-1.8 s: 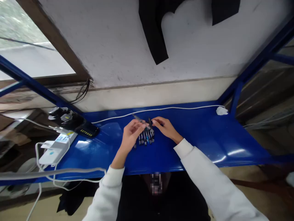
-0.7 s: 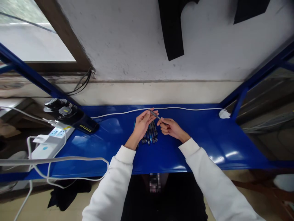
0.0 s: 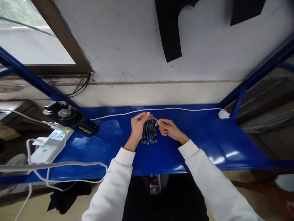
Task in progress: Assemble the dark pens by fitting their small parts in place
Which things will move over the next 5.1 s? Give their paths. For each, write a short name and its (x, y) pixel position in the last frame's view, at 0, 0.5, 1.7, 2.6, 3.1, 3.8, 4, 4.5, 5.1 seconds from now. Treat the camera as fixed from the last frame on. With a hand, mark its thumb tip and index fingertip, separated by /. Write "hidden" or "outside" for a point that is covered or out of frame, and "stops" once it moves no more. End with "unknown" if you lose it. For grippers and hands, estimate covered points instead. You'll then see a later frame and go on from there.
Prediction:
dark pen: (153, 118) (154, 119) (154, 119) (154, 120) (152, 119) (138, 112) (139, 112) (145, 114) (152, 117)
left hand: (150, 113)/(149, 115) (152, 114)/(149, 118) (154, 115)/(153, 115) (155, 116)/(153, 118) (152, 114)/(149, 117) (135, 108)/(137, 108) (136, 108)/(138, 108) (142, 109)/(144, 109) (150, 112)/(153, 113)

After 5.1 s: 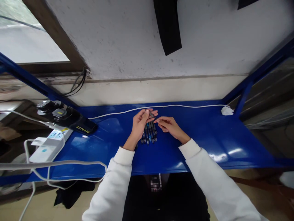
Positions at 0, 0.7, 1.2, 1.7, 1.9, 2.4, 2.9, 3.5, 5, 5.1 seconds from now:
dark pen: (151, 115) (154, 116) (154, 116) (139, 108) (139, 109) (141, 110) (145, 112) (150, 114) (153, 117) (153, 116)
clear pen barrel: (157, 122) hidden hidden (161, 118) (162, 116) (157, 115) (158, 116) hidden hidden hidden
left hand: (149, 110)/(152, 111) (159, 121)/(156, 120) (159, 121)/(158, 121) (140, 108)/(140, 111) (140, 107)/(140, 110) (149, 111)/(149, 112) (153, 114)/(152, 114) (157, 117)/(156, 118) (159, 118)/(160, 120) (158, 118)/(160, 119)
right hand: (157, 121)/(155, 123) (159, 118)/(161, 125) (159, 119)/(159, 125) (160, 118)/(160, 117) (161, 119)/(162, 117) (159, 119)/(158, 119) (160, 117)/(160, 120) (158, 120)/(158, 120) (158, 123)/(160, 122) (158, 123)/(160, 122)

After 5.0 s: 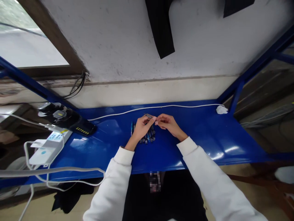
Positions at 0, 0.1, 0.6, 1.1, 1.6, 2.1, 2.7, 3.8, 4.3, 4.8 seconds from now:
left hand: (156, 118)/(157, 119) (156, 117)/(157, 118) (157, 119)/(155, 117) (156, 119)/(155, 117) (155, 118)/(153, 116) stops
right hand: (156, 123)/(157, 122) (156, 122)/(157, 122) (157, 119)/(158, 122) (156, 119)/(157, 121) (157, 118)/(158, 120) stops

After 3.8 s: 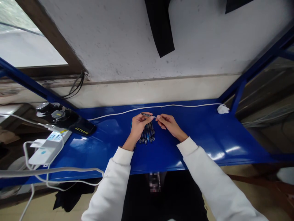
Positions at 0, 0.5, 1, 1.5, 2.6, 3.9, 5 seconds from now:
dark pen: (149, 116) (149, 115) (150, 116) (150, 116) (151, 117) (169, 117) (173, 113)
blue pen: (131, 128) (131, 128) (131, 128) (131, 128) (131, 128) (131, 128) (130, 138)
left hand: (155, 117)/(152, 115) (154, 117)/(152, 114) (154, 117)/(152, 115) (153, 117)/(152, 115) (154, 116)/(153, 115) (137, 114)/(137, 114) (136, 125)/(133, 122)
right hand: (157, 116)/(157, 121) (157, 118)/(158, 121) (158, 116)/(159, 122) (158, 116)/(158, 125) (157, 117)/(156, 125) (162, 114)/(158, 113) (161, 112)/(163, 117)

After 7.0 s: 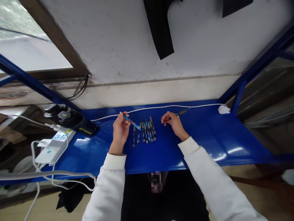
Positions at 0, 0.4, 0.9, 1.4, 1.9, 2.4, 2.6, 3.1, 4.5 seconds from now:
dark pen: (178, 114) (181, 115) (177, 114) (175, 116) (167, 112) (164, 115) (163, 115) (162, 114) (159, 115)
blue pen: (132, 123) (133, 123) (133, 123) (133, 123) (133, 123) (134, 124) (134, 124) (142, 125) (149, 121)
left hand: (122, 112)/(125, 113) (122, 112)/(126, 113) (123, 112)/(126, 113) (123, 112)/(127, 113) (123, 112)/(126, 113) (124, 111)/(127, 113) (124, 112)/(127, 113) (132, 114)/(135, 114) (148, 122)/(150, 119)
right hand: (167, 110)/(165, 120) (170, 108)/(166, 117) (165, 112)/(167, 124) (162, 115)/(162, 122) (165, 115)/(165, 111) (162, 121)/(160, 119) (162, 120)/(161, 119) (158, 116)/(157, 121) (160, 117)/(158, 124)

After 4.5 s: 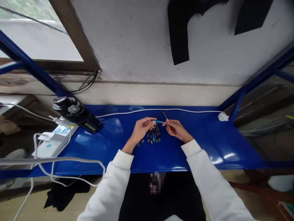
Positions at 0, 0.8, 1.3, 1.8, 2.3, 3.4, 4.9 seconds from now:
left hand: (156, 122)/(157, 120) (153, 125)/(153, 129) (154, 124)/(150, 133) (154, 124)/(149, 134) (152, 122)/(146, 134) (151, 121)/(150, 131) (153, 123)/(149, 122)
right hand: (167, 119)/(163, 126) (163, 121)/(162, 129) (164, 121)/(164, 130) (165, 121)/(164, 131) (164, 121)/(166, 133) (163, 120)/(161, 129) (160, 123)/(158, 124)

